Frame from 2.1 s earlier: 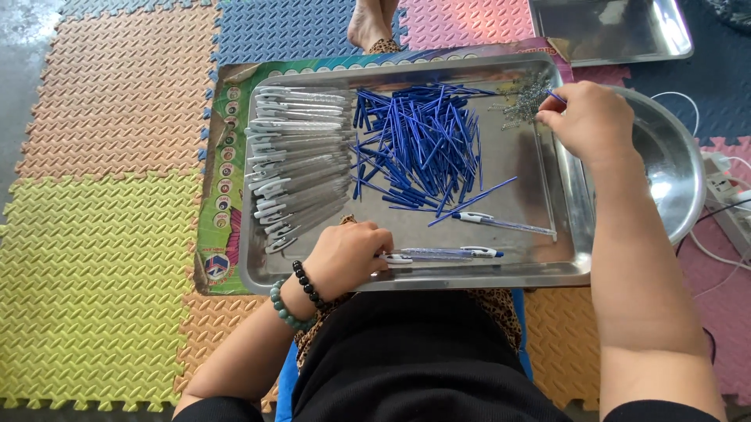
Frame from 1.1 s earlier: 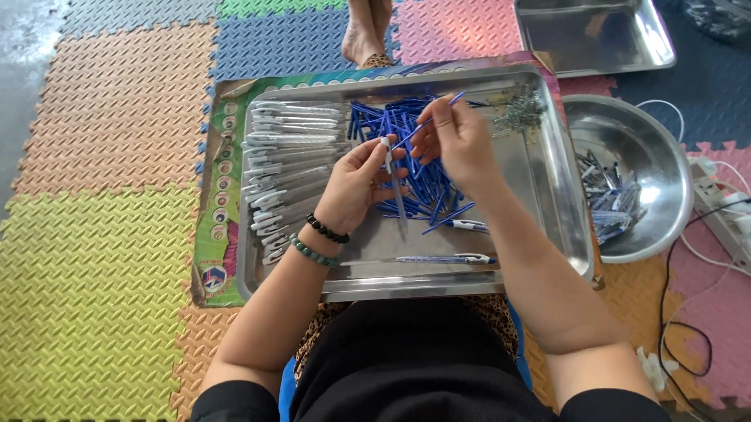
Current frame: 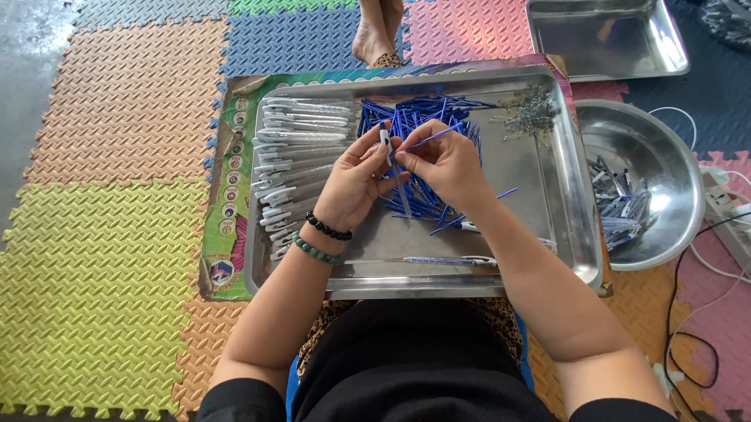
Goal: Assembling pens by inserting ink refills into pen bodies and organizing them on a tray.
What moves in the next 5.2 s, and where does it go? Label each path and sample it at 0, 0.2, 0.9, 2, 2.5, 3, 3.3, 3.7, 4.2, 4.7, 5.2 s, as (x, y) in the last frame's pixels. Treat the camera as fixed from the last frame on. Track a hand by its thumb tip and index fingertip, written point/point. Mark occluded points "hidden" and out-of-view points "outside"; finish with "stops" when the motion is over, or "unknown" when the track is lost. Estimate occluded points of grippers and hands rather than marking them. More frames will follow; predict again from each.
clear pen with white clip: (394, 171) (396, 172) (393, 170) (411, 207) (394, 180) (376, 183) (388, 197) (402, 189) (293, 159) (287, 168) (287, 168)
clear pen with white clip: (472, 227) (472, 227) (472, 227) (472, 227) (472, 227) (472, 227) (472, 227) (472, 227) (472, 227) (472, 227) (517, 239)
blue ink refill: (432, 137) (431, 140) (428, 149) hidden hidden hidden hidden (444, 126) (575, 79) (595, 64) (567, 62)
left hand: (381, 147)/(384, 125) (381, 146)/(384, 123) (377, 146)/(375, 124) (415, 181)/(424, 169) (390, 152)/(402, 148) (387, 152)/(399, 147) (392, 157)/(403, 151) (386, 156)/(391, 126) (269, 158)/(264, 158) (418, 217)/(425, 211) (458, 226)/(461, 222)
right hand: (399, 161)/(408, 151) (396, 158)/(404, 151) (396, 153)/(403, 144) (475, 94)/(462, 97) (413, 136)/(398, 154) (440, 121)/(440, 123) (427, 125)/(415, 127) (459, 110)/(452, 111) (570, 73)/(571, 79) (596, 60)/(591, 65) (529, 72)/(538, 62)

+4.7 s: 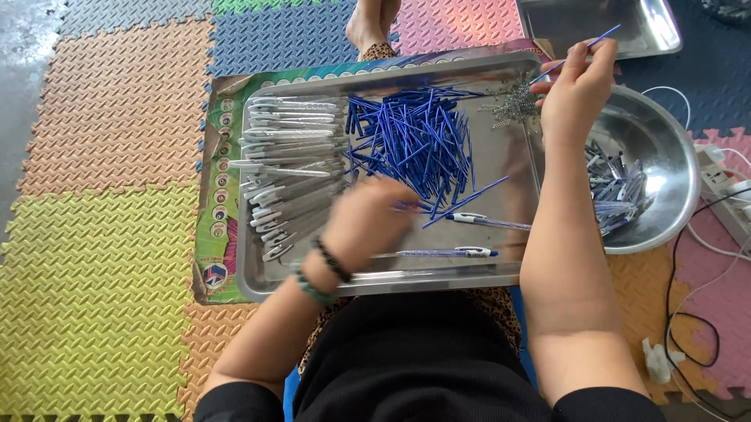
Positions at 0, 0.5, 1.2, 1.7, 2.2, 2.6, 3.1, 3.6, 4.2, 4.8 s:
clear pen with white clip: (493, 223) (492, 229) (382, 179) (378, 179) (377, 179) (375, 200) (369, 200) (372, 203) (376, 194) (378, 175)
blue ink refill: (580, 50) (552, 50) (471, 93) (481, 114) (480, 107) (475, 106) (489, 104) (480, 108) (541, 86) (412, 129)
left hand: (409, 212)/(417, 206) (450, 219)/(453, 216) (368, 136)/(376, 125) (358, 133)/(366, 120) (356, 133)/(364, 119) (378, 157)/(385, 152) (372, 156)/(378, 150) (377, 158)/(384, 153) (374, 151)/(384, 141) (356, 135)/(368, 121)
right hand: (580, 46)/(576, 52) (513, 62)/(522, 51) (433, 104)/(439, 102) (466, 131)/(464, 120) (468, 130)/(467, 129) (470, 133)/(472, 138) (481, 128)/(475, 139) (472, 138)/(470, 140) (513, 102)/(519, 87) (384, 153)/(386, 147)

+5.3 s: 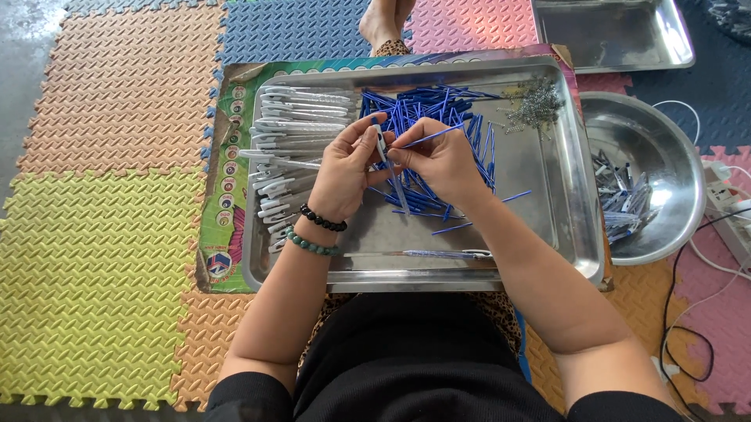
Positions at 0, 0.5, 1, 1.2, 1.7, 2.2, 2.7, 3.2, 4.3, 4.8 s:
clear pen with white clip: (392, 171) (391, 169) (400, 180) (400, 189) (400, 204) (389, 186) (395, 201) (388, 189) (301, 164) (307, 148)
blue ink refill: (429, 136) (420, 150) (453, 121) (459, 123) (506, 95) hidden hidden hidden (578, 67) (574, 58)
left hand: (370, 128)/(382, 115) (376, 132)/(380, 114) (393, 141)/(400, 132) (402, 153)/(406, 146) (411, 167)/(416, 153) (388, 143)/(399, 138) (399, 154)/(405, 154) (394, 160)/(399, 164) (306, 177)/(300, 158) (425, 214)/(421, 216)
right hand: (388, 152)/(395, 147) (387, 151)/(391, 148) (414, 119)/(409, 125) (408, 128)/(411, 138) (466, 84)/(453, 90) (417, 123)/(414, 124) (419, 122)/(409, 135) (419, 129)/(413, 138) (584, 62)/(575, 69) (586, 48)/(566, 57)

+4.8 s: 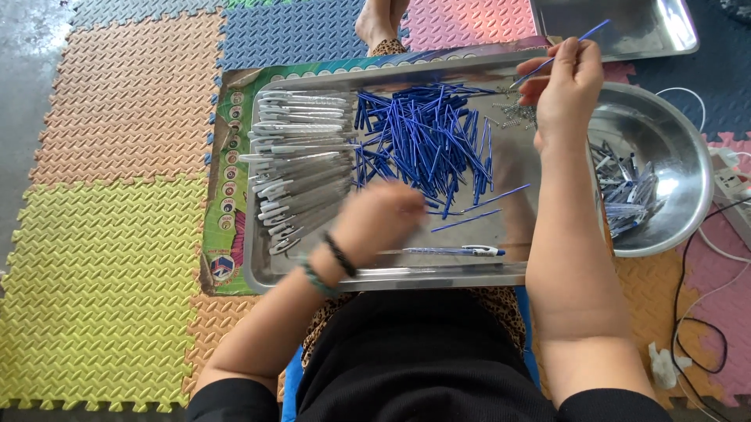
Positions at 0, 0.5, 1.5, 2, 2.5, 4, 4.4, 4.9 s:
clear pen with white clip: (454, 250) (443, 199) (395, 154) (395, 156) (409, 163) (414, 116) (400, 156) (348, 162)
blue ink refill: (564, 52) (508, 63) (437, 124) (425, 136) (463, 109) hidden hidden hidden
left hand: (422, 214)/(418, 216) (448, 191)/(457, 186) (391, 150)/(390, 121) (390, 149)/(386, 122) (405, 162)/(408, 135) (384, 146)/(396, 134) (387, 150)/(398, 147) (332, 146)/(333, 141)
right hand: (576, 41)/(557, 51) (477, 77)/(478, 72) (397, 138)/(407, 132) (395, 136)/(399, 134) (419, 111)/(418, 118) (421, 119)/(403, 121) (410, 138)/(410, 118) (468, 89)/(473, 65)

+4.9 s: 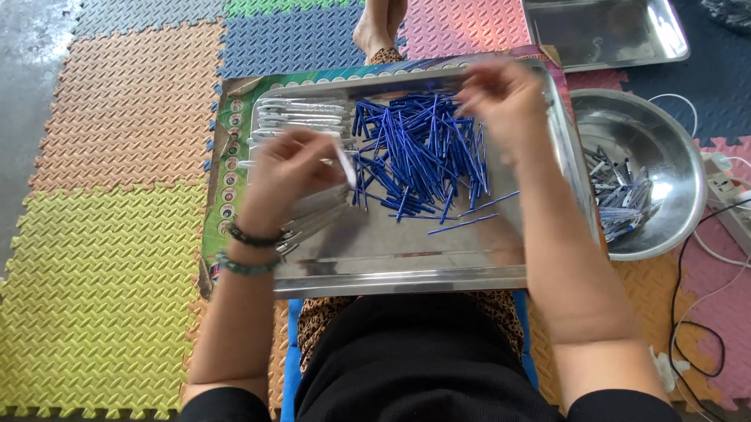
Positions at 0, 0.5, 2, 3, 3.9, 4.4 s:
clear pen with white clip: (345, 164) (294, 132) hidden hidden hidden hidden
large steel tray: (418, 177) (405, 179) (443, 168) (388, 169) stops
colorful printed cardboard sheet: (228, 185) (228, 185) (258, 167) (211, 179) stops
pile of blue ink refills: (419, 152) (419, 152) (419, 152) (410, 124) (393, 117) (393, 117)
bunch of clear pens with blue tips: hidden hidden (626, 191) (643, 192) (494, 185) (393, 220)
left hand: (329, 148)/(330, 143) (268, 132)/(266, 135) (419, 284)/(419, 275) (443, 159)/(457, 138) (358, 163)/(363, 155) (359, 194)/(362, 174)
right hand: (463, 91)/(468, 68) (534, 70)/(530, 55) (590, 205)/(647, 206) (640, 212)/(666, 192) (530, 221)/(514, 177) (436, 254)/(402, 212)

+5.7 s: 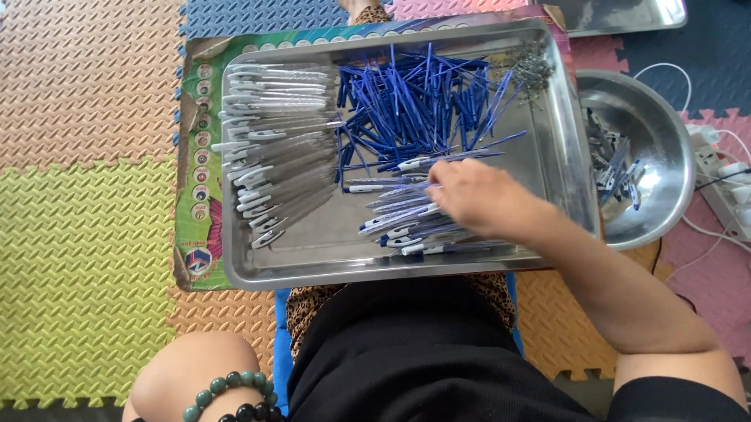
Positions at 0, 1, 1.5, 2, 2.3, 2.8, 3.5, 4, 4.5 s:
clear pen with white clip: hidden (418, 118) (382, 143) (380, 174) (381, 172) (382, 170) (383, 174) (393, 189) (383, 191)
blue ink refill: hidden hidden (499, 72) (426, 130) (426, 131) (425, 134) (427, 154) (450, 115) (478, 81)
left hand: (348, 244)/(339, 225) (384, 163)/(385, 146) (346, 132)/(355, 123) (367, 142)/(377, 125) (373, 146)/(375, 122) (368, 144)/(376, 123) (372, 146)/(378, 127) (391, 162)/(401, 146) (380, 153)/(392, 133)
right hand: (437, 189)/(439, 186) (497, 58)/(463, 68) (463, 81)/(465, 72) (386, 154)/(390, 141) (383, 154)/(390, 143) (385, 156)/(391, 145) (381, 159)/(385, 155) (404, 125)/(409, 137) (423, 101)/(434, 87)

